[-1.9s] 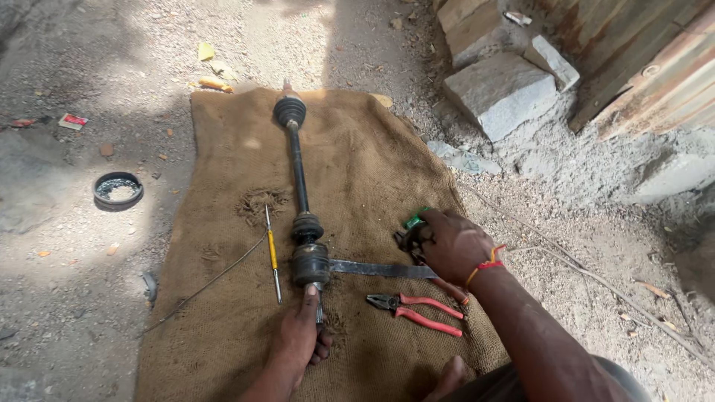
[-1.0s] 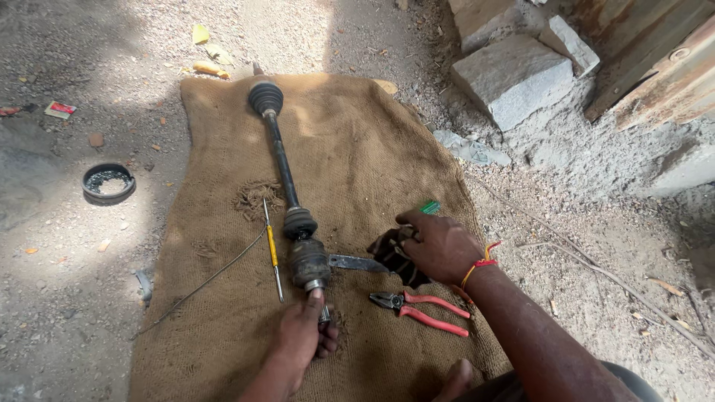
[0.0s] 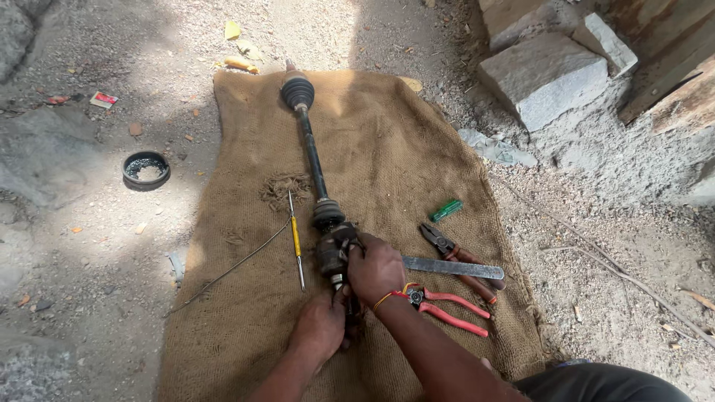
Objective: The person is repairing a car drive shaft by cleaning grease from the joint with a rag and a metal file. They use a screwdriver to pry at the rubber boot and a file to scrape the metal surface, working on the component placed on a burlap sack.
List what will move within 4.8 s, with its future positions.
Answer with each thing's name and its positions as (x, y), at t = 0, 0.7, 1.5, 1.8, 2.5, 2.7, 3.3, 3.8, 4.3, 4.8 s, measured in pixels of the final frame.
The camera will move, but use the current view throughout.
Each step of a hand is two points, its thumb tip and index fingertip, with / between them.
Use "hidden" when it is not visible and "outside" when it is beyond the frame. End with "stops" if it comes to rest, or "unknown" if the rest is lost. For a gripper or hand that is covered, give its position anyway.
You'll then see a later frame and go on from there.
dark striped rag: (346, 240) (411, 332) (425, 274) stops
long flat metal file: (436, 266) (436, 266) (378, 258) (365, 266) (454, 226) (497, 195) (334, 257) (319, 265) (335, 259) (315, 257)
right hand: (352, 248)/(353, 234) (432, 329)/(436, 322) (390, 250)/(395, 245) (383, 265)/(394, 259) (452, 173)/(445, 167) (514, 119)/(506, 111) (373, 267)/(359, 251) (361, 274)/(357, 262) (356, 268)/(356, 258) (354, 268)/(353, 256)

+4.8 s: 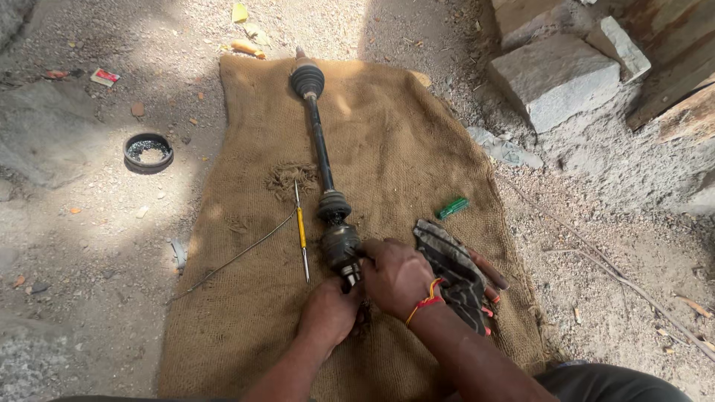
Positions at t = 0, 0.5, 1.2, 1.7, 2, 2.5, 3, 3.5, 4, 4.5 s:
long flat metal file: (363, 252) (373, 240) (448, 296) (427, 264) (435, 260) (419, 242) (426, 260) (433, 279) stops
left hand: (361, 285)/(356, 301) (335, 290)/(309, 280) stops
right hand: (366, 261)/(365, 249) (376, 250)/(379, 238) (367, 258)/(371, 242) (349, 240)/(350, 235) (363, 237)/(360, 236) (336, 240)/(331, 227) (330, 238)/(327, 231) (346, 240)/(345, 234) (346, 240)/(345, 237) (351, 248)/(350, 238)

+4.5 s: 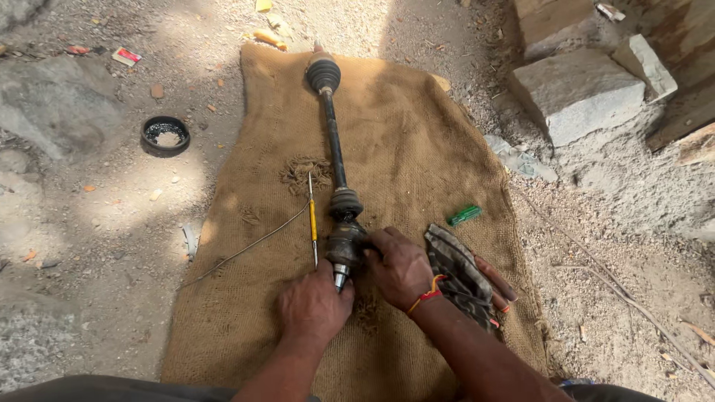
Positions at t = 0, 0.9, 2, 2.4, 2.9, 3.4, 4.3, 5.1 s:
long flat metal file: (449, 293) (451, 292) (448, 310) (530, 273) (532, 197) (431, 240) (458, 244) (457, 237)
left hand: (349, 289)/(327, 278) (347, 287)/(325, 278) (351, 286)/(328, 275) (358, 298)/(329, 284) (318, 325)/(297, 301) (315, 299)/(291, 286) (363, 271)/(343, 272) (377, 287)/(377, 318)
right hand: (368, 251)/(368, 241) (376, 243)/(377, 242) (361, 256)/(366, 247) (422, 246)/(426, 242) (507, 205)/(501, 197) (421, 253)/(415, 254) (453, 227)/(445, 215) (454, 222)/(444, 210)

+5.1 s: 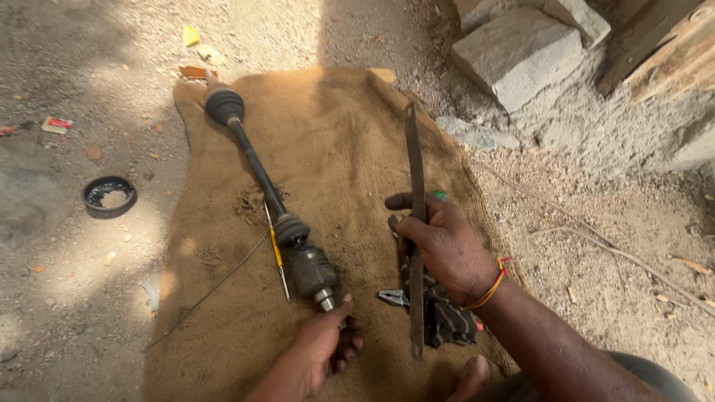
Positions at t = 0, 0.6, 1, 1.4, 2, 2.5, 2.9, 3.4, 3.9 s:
car drive shaft with rubber boots: (273, 199) (277, 196) (277, 196) (272, 203) (264, 201) (265, 189) (247, 179) (291, 153) (298, 146)
long flat metal file: (418, 230) (393, 246) (392, 239) (390, 257) (400, 279) stops
left hand: (350, 298)/(357, 329) (358, 307)/(331, 348) (352, 306)/(329, 338) (242, 235)/(232, 252) (230, 190)/(234, 207) (269, 142)/(270, 157) (256, 123)/(251, 141) outside/(308, 13) outside/(321, 19)
right hand: (398, 222)/(390, 209) (391, 262)/(387, 225) (403, 260)/(397, 232) (346, 299)/(364, 278) (319, 318)/(327, 318) (321, 318)/(326, 308) (314, 318)/(321, 294) (339, 281)/(347, 248) (364, 249)/(357, 227)

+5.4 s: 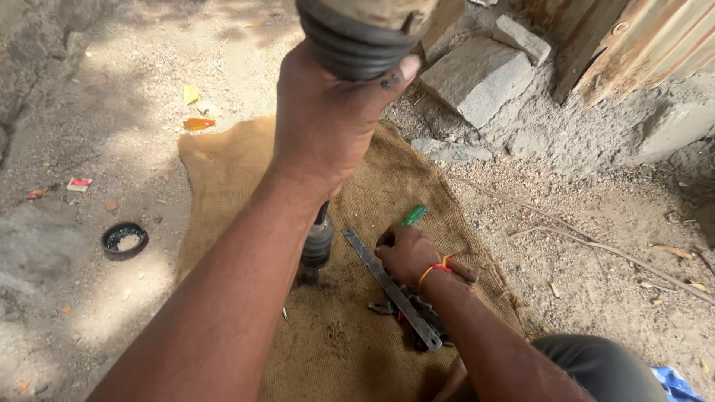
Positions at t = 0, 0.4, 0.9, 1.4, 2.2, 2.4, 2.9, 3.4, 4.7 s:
car drive shaft with rubber boots: (322, 212) (322, 209) (318, 226) (309, 233) (322, 252) (321, 227) (316, 227) (311, 211) (291, 210)
dark striped rag: (422, 313) (431, 285) (429, 294) stops
brown-handled pliers: (460, 270) (460, 270) (436, 264) (413, 257) (362, 216) (349, 211) (370, 190) (376, 182) (393, 201)
left hand: (416, 69)/(405, 47) (413, 63)/(400, 44) (393, 56)/(384, 48) (361, 36)/(350, 30) (369, 21)/(353, 12) (391, 18)/(363, 5) (388, 26)/(356, 6) (371, 25)/(344, 6) (337, 43)/(315, 26)
right hand: (379, 248)/(382, 245) (380, 270)/(387, 261) (422, 246)/(424, 239) (411, 255)/(429, 258) (345, 235)/(349, 224) (338, 239)/(351, 220) (356, 222)/(373, 210) (363, 219)/(381, 206) (366, 234)/(371, 218)

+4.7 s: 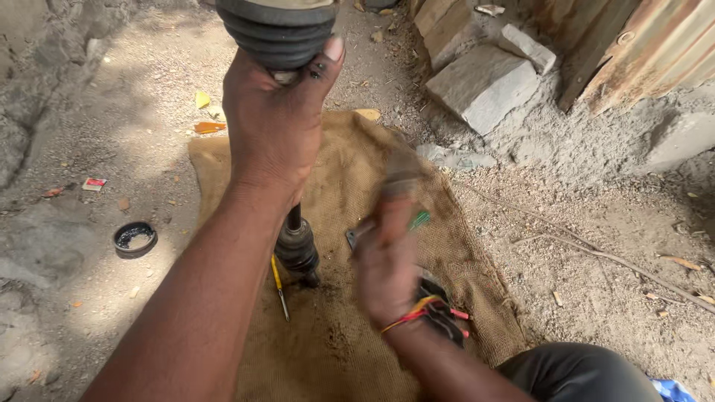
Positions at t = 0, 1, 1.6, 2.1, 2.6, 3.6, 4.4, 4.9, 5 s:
car drive shaft with rubber boots: (294, 212) (293, 208) (292, 218) (285, 215) (281, 212) (292, 206) (273, 213) (287, 197) (286, 193)
brown-handled pliers: (395, 207) (449, 166) (328, 267) (325, 251) (323, 249) (354, 224) (274, 363) stops
left hand: (340, 51)/(320, 35) (331, 45)/(319, 38) (341, 53)/(330, 37) (335, 52)/(324, 40) (328, 54)/(321, 40) (338, 59)/(331, 52) (337, 60)/(337, 42) (338, 52)/(337, 56) (342, 46)/(336, 50)
right hand: (368, 238)/(373, 222) (398, 202)/(420, 176) (339, 265)/(351, 221) (328, 275)/(341, 254) (330, 267)/(346, 253) (345, 272)/(360, 249) (328, 303)/(338, 301) (426, 244)/(423, 232) (417, 241)/(418, 233)

